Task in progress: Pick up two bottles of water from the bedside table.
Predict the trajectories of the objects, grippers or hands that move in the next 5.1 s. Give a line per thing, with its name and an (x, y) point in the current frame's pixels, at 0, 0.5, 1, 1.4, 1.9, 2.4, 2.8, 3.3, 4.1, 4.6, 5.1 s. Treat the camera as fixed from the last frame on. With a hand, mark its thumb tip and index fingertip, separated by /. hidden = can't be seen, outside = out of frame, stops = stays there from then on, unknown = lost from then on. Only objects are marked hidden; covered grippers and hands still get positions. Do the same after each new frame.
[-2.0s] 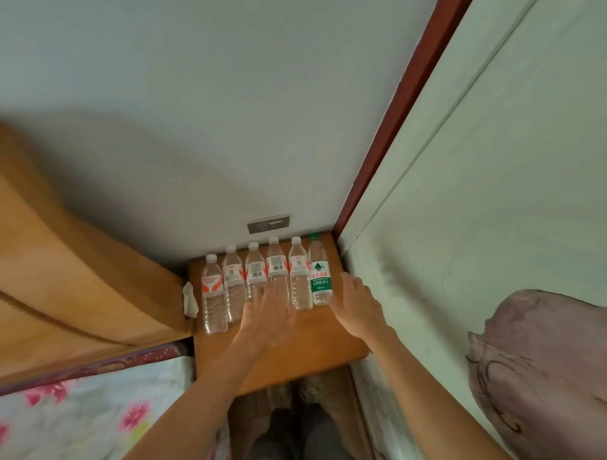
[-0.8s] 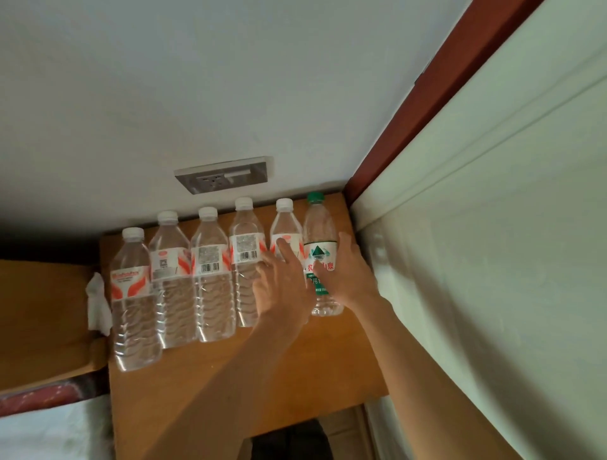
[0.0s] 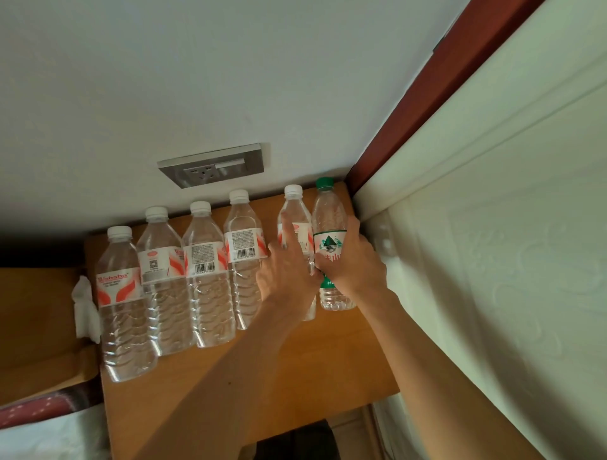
clear water bottle with white cap and red-white label: (298, 247) (298, 247) (300, 256) (281, 263) (185, 268) hidden hidden hidden hidden hidden hidden
clear water bottle with green cap and green label: (331, 247) (335, 250) (346, 259) (355, 276) hidden hidden hidden hidden hidden hidden hidden
left hand: (320, 265)/(280, 207) (320, 266)/(276, 207) (320, 290)/(279, 245) (319, 324)/(227, 231) unknown
right hand: (311, 251)/(345, 216) (316, 256)/(348, 226) (309, 265)/(360, 223) (295, 287)/(379, 202) unknown

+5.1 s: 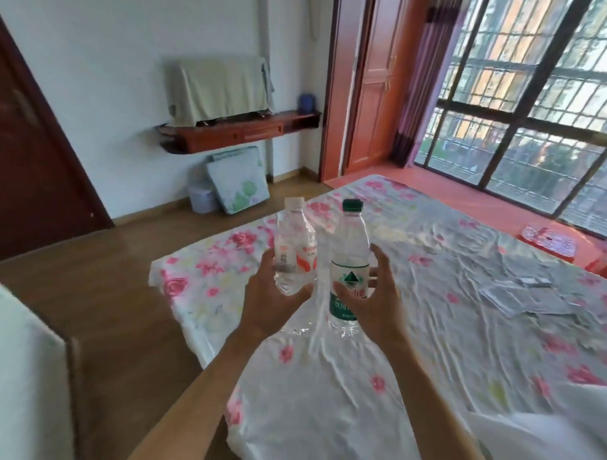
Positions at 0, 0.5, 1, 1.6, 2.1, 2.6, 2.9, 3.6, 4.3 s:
clear water bottle with white cap and red-white label: (296, 265) (146, 249) (34, 226) (25, 195) (22, 171) (8, 159) outside outside (45, 105)
clear water bottle with green cap and green label: (349, 269) (199, 240) (92, 214) (69, 178) (66, 158) (46, 144) (32, 133) (32, 118) (73, 102)
left hand: (317, 281)/(285, 248) (169, 256)/(143, 240) (55, 230)/(31, 216) (48, 198)/(15, 186) (44, 173)/(7, 162) (27, 161)/outside (12, 150)/outside (10, 131)/outside (57, 109)/(40, 100)
right hand: (335, 286)/(366, 244) (190, 257)/(207, 216) (81, 231)/(100, 191) (60, 193)/(70, 159) (58, 167)/(68, 141) (38, 152)/(49, 129) (26, 142)/(36, 118) (25, 123)/(39, 105) (67, 107)/(76, 91)

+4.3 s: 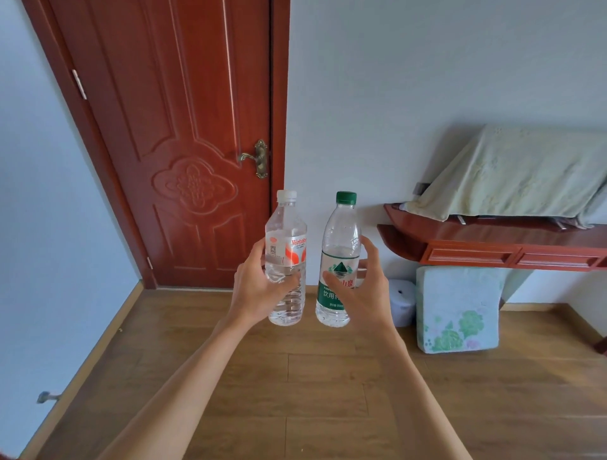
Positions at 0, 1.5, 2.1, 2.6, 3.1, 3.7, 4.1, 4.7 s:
clear water bottle with white cap and red-white label: (285, 258) (443, 207) (540, 222) outside outside outside outside outside
clear water bottle with green cap and green label: (340, 262) (482, 222) (592, 242) outside outside outside outside outside
left hand: (303, 273)/(281, 241) (447, 219)/(443, 196) (547, 237)/(537, 214) outside outside outside outside outside
right hand: (325, 274)/(357, 235) (464, 225)/(507, 212) (571, 243)/outside outside outside outside outside outside

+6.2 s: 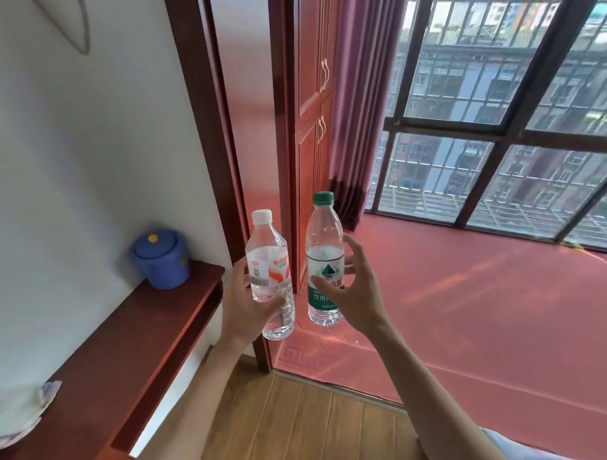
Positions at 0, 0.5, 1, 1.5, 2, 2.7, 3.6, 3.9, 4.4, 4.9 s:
clear water bottle with white cap and red-white label: (270, 275) (289, 216) (259, 217) (200, 266) (192, 281) (226, 295) (252, 368) (255, 379) (247, 384) (234, 388)
clear water bottle with green cap and green label: (324, 261) (317, 209) (280, 211) (224, 248) (216, 263) (231, 278) (253, 343) (256, 359) (247, 367) (238, 373)
left hand: (290, 292)/(262, 261) (303, 233)/(276, 217) (272, 233)/(237, 226) (221, 278)/(178, 278) (215, 296)/(171, 295) (242, 308)/(210, 314) (265, 370)/(245, 377) (267, 381)/(247, 388) (257, 389)/(239, 389) (240, 395)/(227, 388)
right hand: (312, 281)/(339, 235) (310, 233)/(323, 196) (278, 234)/(277, 203) (227, 272)/(220, 236) (223, 286)/(210, 254) (242, 301)/(222, 280) (264, 362)/(251, 343) (264, 374)/(254, 356) (253, 378)/(245, 363) (243, 380)/(233, 368)

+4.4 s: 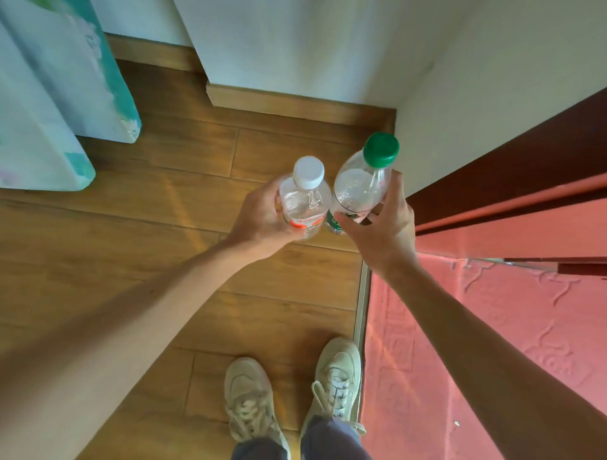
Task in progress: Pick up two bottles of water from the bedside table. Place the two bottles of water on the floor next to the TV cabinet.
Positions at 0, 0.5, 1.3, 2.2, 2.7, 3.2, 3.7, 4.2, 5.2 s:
clear water bottle with white cap and red-white label: (304, 201) (312, 173) (328, 172) (331, 173) (330, 169) (330, 169) (330, 169) hidden hidden
clear water bottle with green cap and green label: (358, 188) (348, 174) (354, 175) (358, 179) (360, 173) (360, 173) (360, 173) hidden hidden
left hand: (311, 232)/(305, 186) (310, 194)/(317, 162) (325, 192)/(333, 162) (327, 197)/(328, 162) (297, 228)/(286, 196) (207, 254)/(191, 190) unknown
right hand: (336, 214)/(371, 180) (338, 194)/(358, 162) (342, 190)/(362, 164) (341, 194)/(372, 169) (332, 241)/(351, 207) (308, 279)/(327, 205) unknown

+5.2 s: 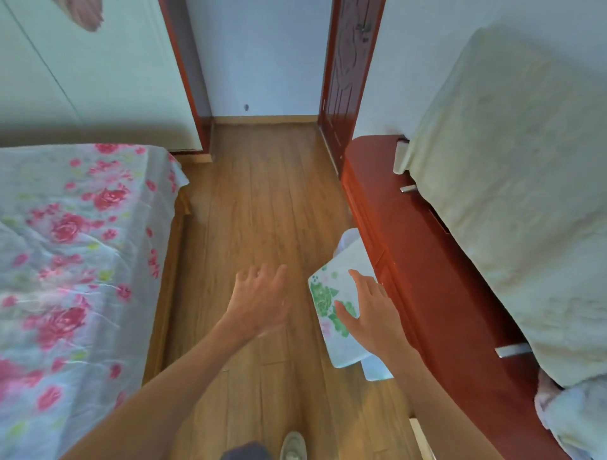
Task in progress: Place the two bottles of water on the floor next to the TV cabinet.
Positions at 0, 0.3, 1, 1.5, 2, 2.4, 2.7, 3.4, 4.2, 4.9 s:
left hand: (289, 299)/(281, 272) (257, 270)/(246, 242) (178, 187)/(169, 174) (177, 156)/(169, 148) (198, 114)/(189, 109) (197, 99)/(187, 96) (193, 89)/(185, 86) (170, 65)/(164, 64) (166, 42)/(156, 41) (129, 37)/(119, 38)
right hand: (336, 299)/(351, 269) (296, 266)/(307, 241) (206, 182)/(218, 164) (208, 157)/(218, 142) (221, 116)/(228, 105) (218, 99)/(224, 88) (216, 83)/(222, 73) (193, 54)/(200, 46) (180, 35)/(182, 29) (140, 35)/(136, 29)

